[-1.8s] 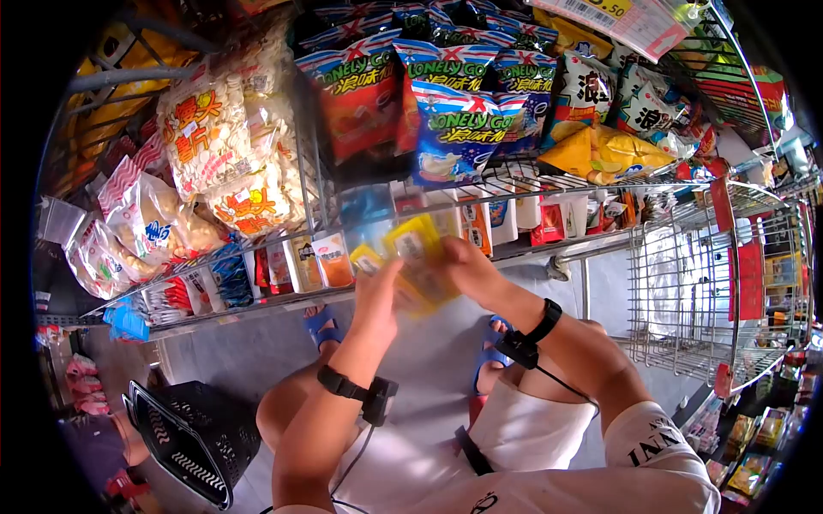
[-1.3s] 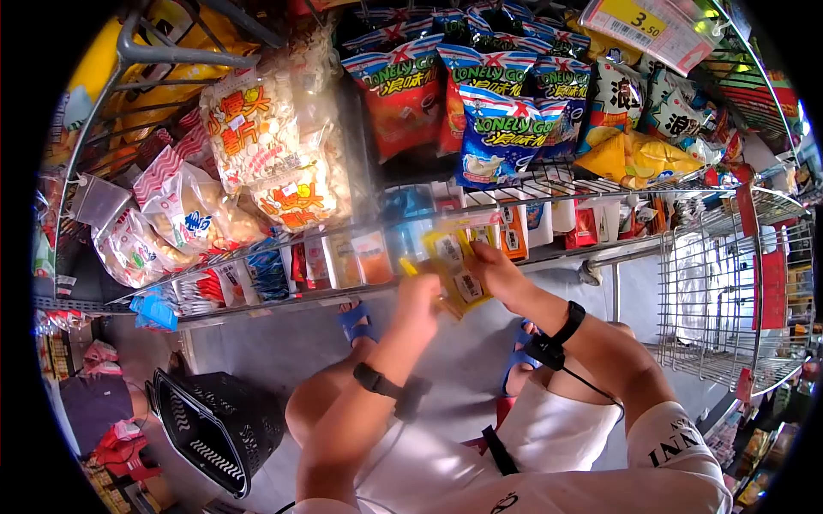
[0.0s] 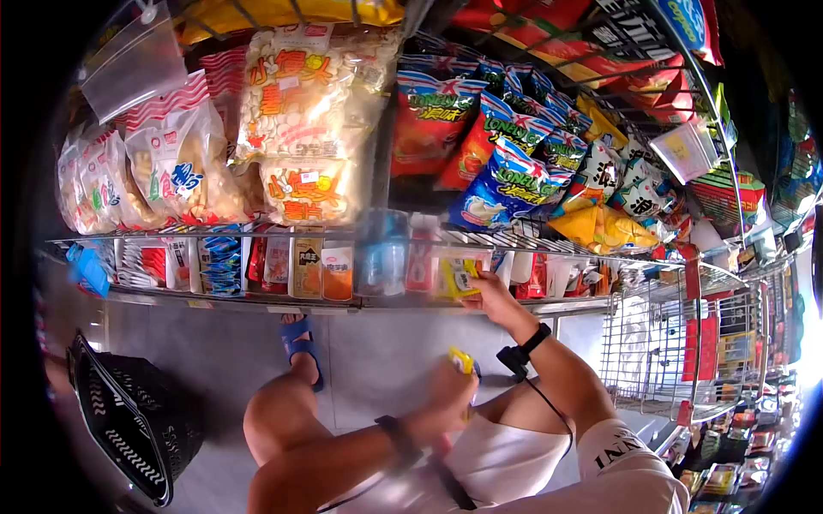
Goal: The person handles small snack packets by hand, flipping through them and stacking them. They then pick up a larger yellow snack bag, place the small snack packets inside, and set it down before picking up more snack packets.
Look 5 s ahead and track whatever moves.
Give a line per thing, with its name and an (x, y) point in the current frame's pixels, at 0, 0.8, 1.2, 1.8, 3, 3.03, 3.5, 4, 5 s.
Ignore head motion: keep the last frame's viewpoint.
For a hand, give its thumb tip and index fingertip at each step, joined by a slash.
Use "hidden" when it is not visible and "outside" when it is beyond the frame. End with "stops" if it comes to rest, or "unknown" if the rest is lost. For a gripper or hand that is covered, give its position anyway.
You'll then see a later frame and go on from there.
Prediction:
small yellow snack packets: (463, 366) (481, 381) (473, 380) (470, 378) (480, 318) (483, 317) (500, 301) (505, 304) (491, 348)
left hand: (464, 376)/(455, 361) (480, 394)/(469, 375) (478, 388)/(462, 374) (472, 390)/(461, 377) (463, 300)/(458, 288) (465, 298)/(461, 287) (477, 274)/(468, 265) (487, 280)/(483, 268) (472, 354)/(468, 334)
right hand: (468, 276)/(463, 273) (454, 287)/(451, 280) (442, 287)/(439, 276) (441, 286)/(442, 277) (508, 306)/(515, 295) (509, 305)/(517, 293) (534, 291)/(540, 283) (525, 295)/(522, 287) (514, 333)/(507, 319)

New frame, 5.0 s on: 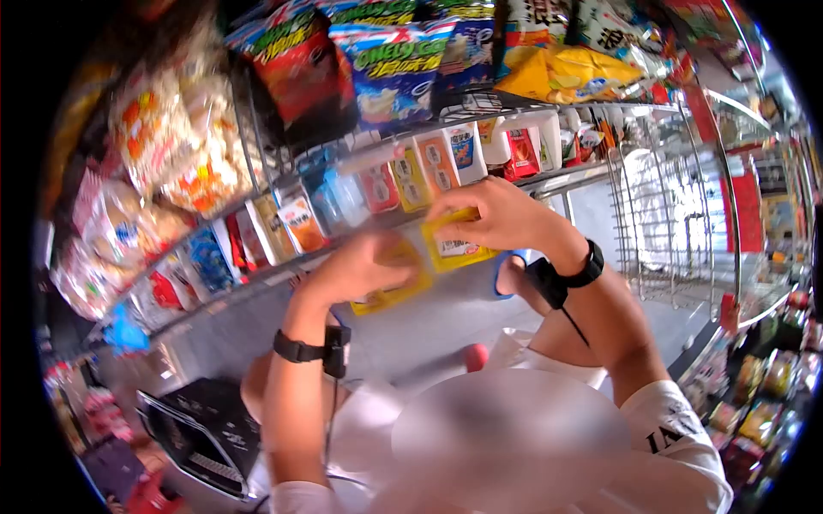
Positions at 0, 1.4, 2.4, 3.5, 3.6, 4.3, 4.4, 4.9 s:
small yellow snack packets: (431, 257) (413, 276) (413, 273) (407, 270) (406, 268) (416, 228) (415, 224) (395, 220)
left hand: (412, 271)/(409, 246) (408, 288)/(402, 270) (412, 278)/(402, 275) (410, 268)/(399, 272) (409, 264)/(398, 268) (411, 214)/(406, 186) (412, 216)/(405, 187) (370, 206)/(374, 201)
right hand: (443, 234)/(437, 217) (424, 261)/(417, 243) (419, 256)/(421, 242) (414, 251)/(413, 239) (412, 250)/(411, 237) (418, 210)/(428, 189) (417, 208)/(430, 191) (411, 230)/(423, 212)

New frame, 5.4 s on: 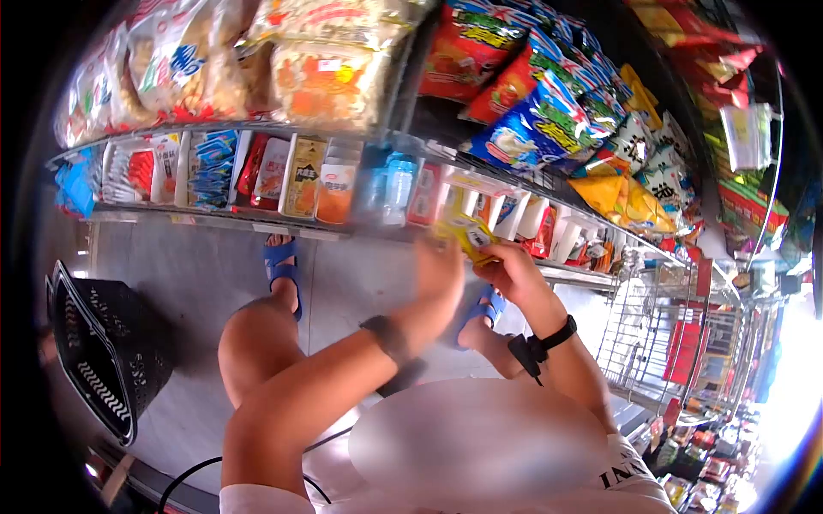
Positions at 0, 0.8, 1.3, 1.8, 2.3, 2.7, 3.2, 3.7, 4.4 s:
small yellow snack packets: (468, 238) (455, 214) (450, 216) (458, 210) stops
metal shopping cart with red trim: (669, 341) (669, 341) (669, 341) (669, 341) (669, 341) (669, 341) (669, 341) (668, 369) (655, 401)
left hand: (453, 233)/(438, 230) (466, 226)/(451, 216) (487, 291)/(474, 280) (457, 212)/(456, 204) (440, 184)/(439, 180) (467, 202)/(465, 198) (480, 336)/(479, 330) (486, 351)/(483, 350) (527, 366)/(525, 361)
right hand: (486, 246)/(476, 240) (457, 212)/(459, 207) (443, 221)/(453, 210) (450, 242)/(446, 228) (506, 251)/(506, 253) (548, 280)/(550, 266) (684, 401)/(704, 392) (674, 428)/(681, 425) (652, 482)/(655, 479)

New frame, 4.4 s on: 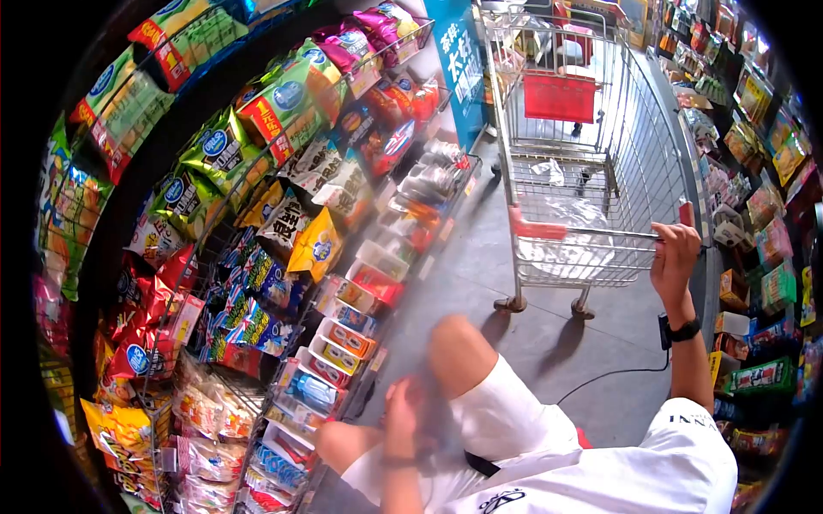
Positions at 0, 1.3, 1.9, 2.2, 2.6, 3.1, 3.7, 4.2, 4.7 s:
metal shopping cart with red trim: (572, 173) (576, 141) (565, 152) stops
orange and white snack packets: (300, 412) (300, 412) (309, 415) (303, 416) (295, 430) (409, 434) (430, 408) (427, 401) (430, 401)
left hand: (404, 379)/(405, 377) (303, 448)/(311, 442) (307, 413)/(292, 406) (313, 423)/(306, 421) (295, 439)/(289, 441) (405, 432)/(388, 427) (415, 424)/(418, 420) (409, 406)/(415, 399) (414, 405)/(420, 399)
right hand: (656, 235)/(656, 224) (666, 216)/(673, 193) (538, 310)/(534, 303) (555, 306)/(554, 299) (519, 320)/(519, 309) (420, 435)/(412, 413) (430, 392)/(433, 398) (427, 388)/(433, 389) (440, 382)/(445, 384)

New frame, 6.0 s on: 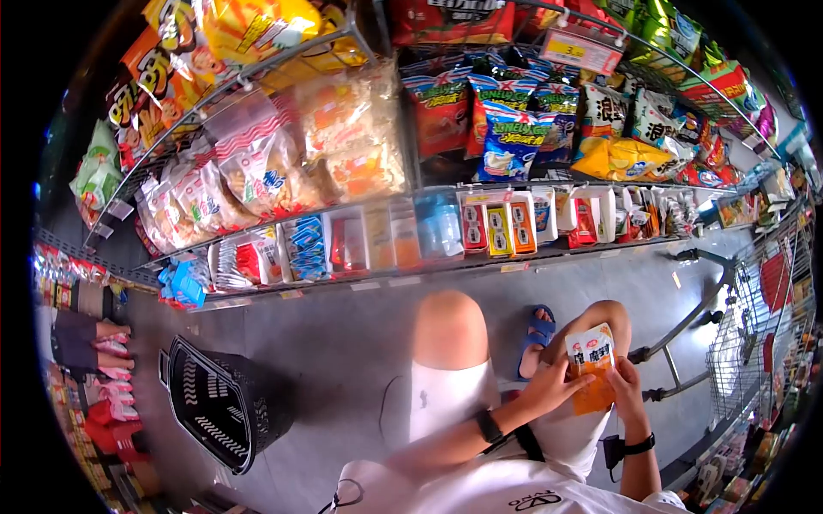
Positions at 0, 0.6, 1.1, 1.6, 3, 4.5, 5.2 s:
orange and white snack packets: (592, 369) (573, 355) (571, 347) (561, 336) (579, 356) (543, 340) (548, 339)
left hand: (588, 375)/(572, 355) (573, 357)/(560, 343) (567, 353)/(563, 346) (527, 332)/(525, 327) (570, 349)/(565, 333) (523, 331)/(540, 323) (566, 329)/(559, 313)
right hand: (608, 366)/(604, 363) (581, 376)/(577, 358) (590, 362)/(585, 363) (602, 356)/(592, 359) (604, 375)/(596, 373) (629, 276)/(629, 270) (645, 246)/(651, 238)

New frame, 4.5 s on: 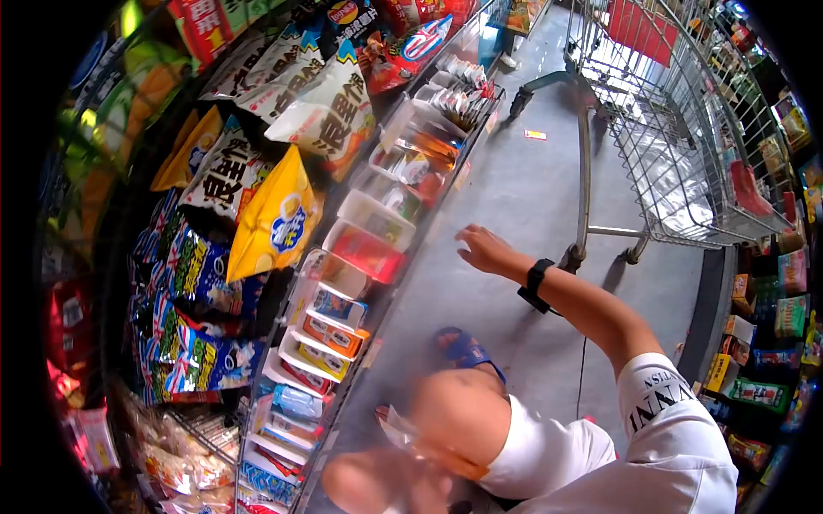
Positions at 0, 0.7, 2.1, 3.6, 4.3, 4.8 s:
orange and white snack packets: (431, 446) (424, 461) (424, 454) (418, 467) (418, 480) (426, 477)
stack of orange and white snack packets: (433, 145) (431, 144) (490, 202) (481, 324) (488, 335) (504, 442)
left hand: (406, 458)/(410, 442) (437, 426)/(424, 401) (419, 467)/(404, 445) (416, 477)/(403, 454) (412, 489)/(406, 467) (426, 488)/(420, 473)
right hand: (466, 246)/(461, 238) (458, 178)/(453, 164) (522, 232)/(526, 226) (482, 317)/(499, 303) (500, 322)/(505, 310) (540, 431)/(530, 409)

